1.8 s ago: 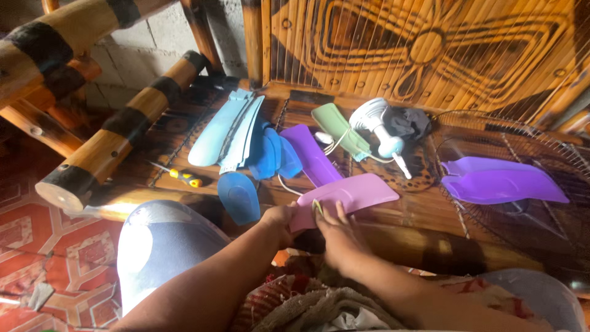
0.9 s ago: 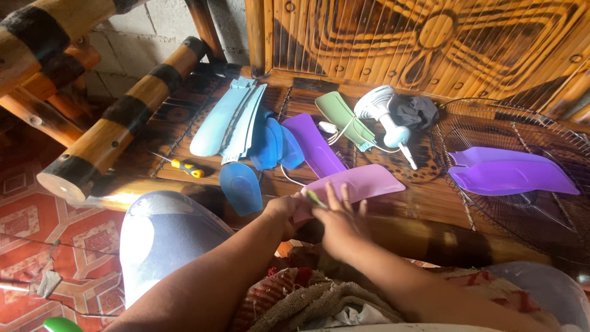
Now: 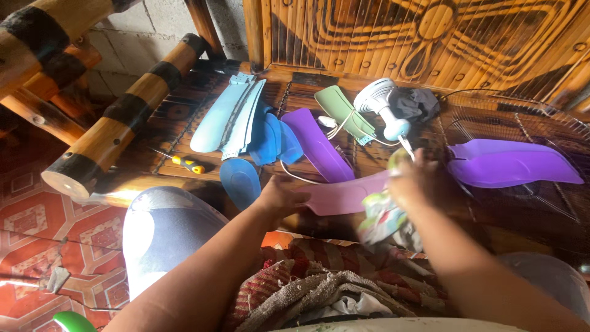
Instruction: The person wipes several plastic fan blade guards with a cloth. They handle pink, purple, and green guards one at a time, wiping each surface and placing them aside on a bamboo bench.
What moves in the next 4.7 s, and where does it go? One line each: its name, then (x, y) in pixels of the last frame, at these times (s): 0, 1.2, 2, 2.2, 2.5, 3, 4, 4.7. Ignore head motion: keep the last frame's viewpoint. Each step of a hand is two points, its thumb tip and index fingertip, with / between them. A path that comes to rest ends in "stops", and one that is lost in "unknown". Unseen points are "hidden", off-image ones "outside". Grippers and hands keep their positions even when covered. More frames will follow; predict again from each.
pink fan blade: (350, 195) (360, 192) (358, 194) (351, 200) (358, 197) (358, 199) (340, 203) (343, 205)
white patterned wiping cloth: (387, 218) (341, 236) (314, 199) (357, 236) (324, 210) (380, 236) (370, 232) (385, 225)
left hand: (307, 197)/(293, 184) (307, 211)/(308, 197) (311, 216)/(312, 203) (306, 209)/(309, 201) (305, 209)/(310, 199) (303, 207)/(310, 199) (302, 212)/(304, 208) (301, 212)/(303, 207)
right hand: (397, 176)/(398, 149) (346, 205)/(323, 193) (335, 218)/(315, 208) (372, 222)/(361, 193) (357, 238)/(321, 214) (340, 235)/(322, 209) (371, 189)/(365, 183) (392, 186)/(394, 173)

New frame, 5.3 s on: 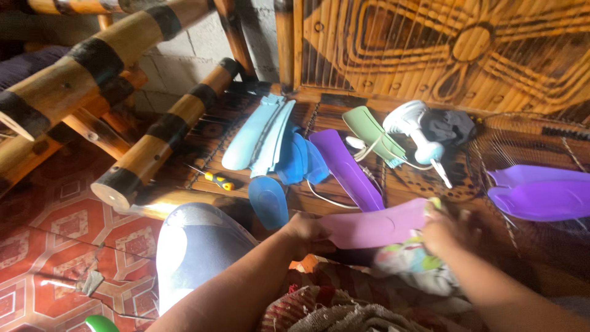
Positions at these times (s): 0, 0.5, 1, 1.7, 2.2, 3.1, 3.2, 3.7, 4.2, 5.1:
pink fan blade: (374, 226) (388, 225) (400, 218) (384, 207) (386, 208) (362, 221) (364, 220) (396, 213) (386, 226) (382, 222)
white patterned wiping cloth: (415, 260) (399, 259) (353, 266) (352, 268) (352, 270) (397, 245) (399, 238) (395, 276) (430, 248) (408, 260)
left hand: (329, 230)/(331, 227) (309, 200)/(331, 220) (301, 185)/(332, 218) (335, 217)/(345, 220) (348, 243)/(341, 222) (342, 240)/(337, 224) (343, 240)/(337, 220) (350, 237)/(339, 214) (353, 254)/(328, 201) (340, 247)/(335, 217)
right hand: (417, 221)/(416, 201) (346, 241)/(339, 232) (350, 216)/(359, 200) (354, 264)/(335, 257) (360, 235)/(349, 219) (391, 196)/(388, 186) (396, 190)/(395, 179) (373, 238)/(354, 221) (472, 212)/(467, 197) (417, 219)/(432, 202)

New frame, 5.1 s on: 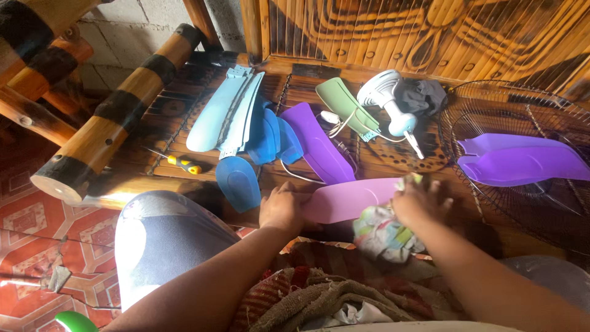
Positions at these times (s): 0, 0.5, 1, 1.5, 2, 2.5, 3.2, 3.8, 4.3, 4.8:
pink fan blade: (358, 199) (357, 199) (365, 202) (377, 193) (398, 161) (434, 144) (533, 162) stops
purple fan blade: (317, 144) (317, 144) (317, 144) (317, 144) (317, 144) (317, 144) (325, 147) (328, 147) (363, 177) (355, 198)
white patterned wiping cloth: (385, 231) (360, 242) (403, 234) (340, 246) (372, 241) (430, 236) (415, 227) (370, 223) (415, 203) (353, 191)
left hand: (317, 227)/(311, 196) (318, 229)/(312, 196) (320, 227)/(315, 197) (317, 202)/(317, 194) (365, 213)/(340, 178) (347, 185)/(344, 188) (341, 172)/(341, 181) (347, 173)/(348, 179) (313, 182)/(317, 177) (298, 199)/(302, 199)
right hand: (392, 191)/(406, 172) (365, 199)/(372, 178) (432, 200)/(455, 190) (339, 231)/(326, 221) (370, 200)/(362, 215) (450, 188)/(440, 189) (423, 176)/(412, 185) (357, 182)/(355, 178) (431, 154)/(425, 158) (339, 196)/(345, 177)

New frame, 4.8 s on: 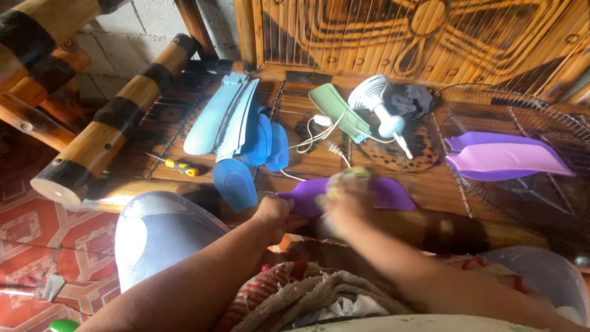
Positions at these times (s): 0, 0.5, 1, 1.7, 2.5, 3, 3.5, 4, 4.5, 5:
white patterned wiping cloth: (343, 192) (366, 223) (346, 227) (291, 199) (295, 216) (316, 242) (298, 191) (333, 230) (385, 226) (339, 204)
left hand: (291, 202)/(295, 201) (289, 203)/(296, 202) (289, 203)/(294, 202) (264, 176)/(289, 197) (257, 174)/(299, 195) (260, 175)/(288, 194) (281, 192)/(293, 199) stops
right hand: (330, 197)/(336, 178) (370, 199)/(367, 196) (349, 205)/(351, 199) (305, 226)/(298, 217) (314, 235)/(302, 227) (301, 224)/(289, 203) (315, 221)/(294, 189) (325, 209)/(327, 187) (379, 201)/(386, 183) (336, 222)/(340, 201)

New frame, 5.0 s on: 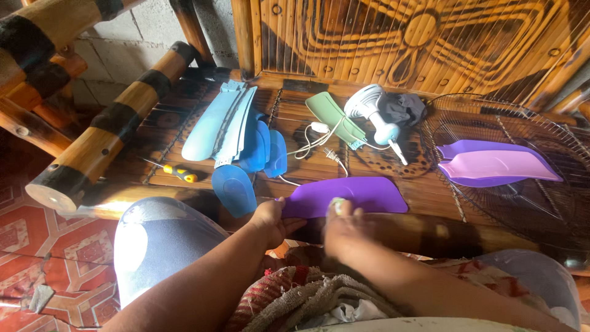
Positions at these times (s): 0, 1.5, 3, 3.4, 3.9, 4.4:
purple fan blade: (345, 195) (332, 187) (321, 189) (337, 176) (336, 189) (343, 188)
white patterned wiping cloth: (338, 208) (374, 230) (351, 225) (361, 221) (378, 195) (331, 211)
left hand: (281, 198)/(297, 202) (282, 198)/(293, 204) (278, 199)/(282, 203) (288, 183)/(293, 182) (303, 205)/(279, 193) (306, 214)/(304, 204)
right hand: (336, 226)/(340, 205) (356, 179)/(370, 183) (343, 176)/(371, 171) (370, 198)/(363, 183) (369, 167)/(378, 158) (327, 204)/(319, 196)

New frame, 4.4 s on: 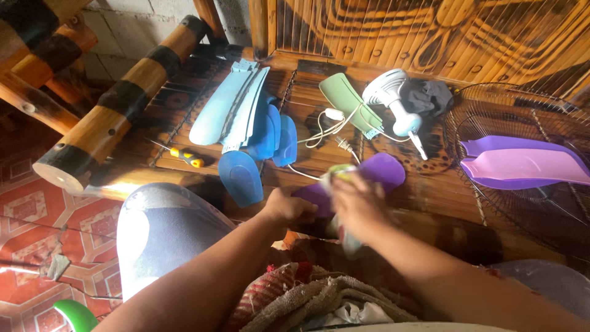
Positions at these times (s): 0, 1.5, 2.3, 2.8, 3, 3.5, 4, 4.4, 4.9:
purple fan blade: (358, 181) (343, 198) (343, 196) (366, 192) (350, 194) (364, 191) (349, 195) (363, 186) (340, 197)
white patterned wiping cloth: (343, 205) (359, 214) (356, 212) (320, 188) (362, 196) (306, 188) (378, 229) (348, 181) (381, 218)
left hand: (316, 206)/(315, 196) (309, 209)/(297, 189) (310, 208)/(299, 185) (297, 190)/(307, 190) (297, 188)/(306, 192) (292, 197)/(305, 194) (296, 190)/(304, 192) stops
right hand: (339, 197)/(331, 187) (352, 195)/(349, 186) (353, 199)/(342, 178) (325, 231)/(304, 200) (354, 247)/(344, 205) (315, 235)/(301, 215) (383, 226)/(376, 187) (325, 211)/(331, 188) (359, 188)/(360, 179)

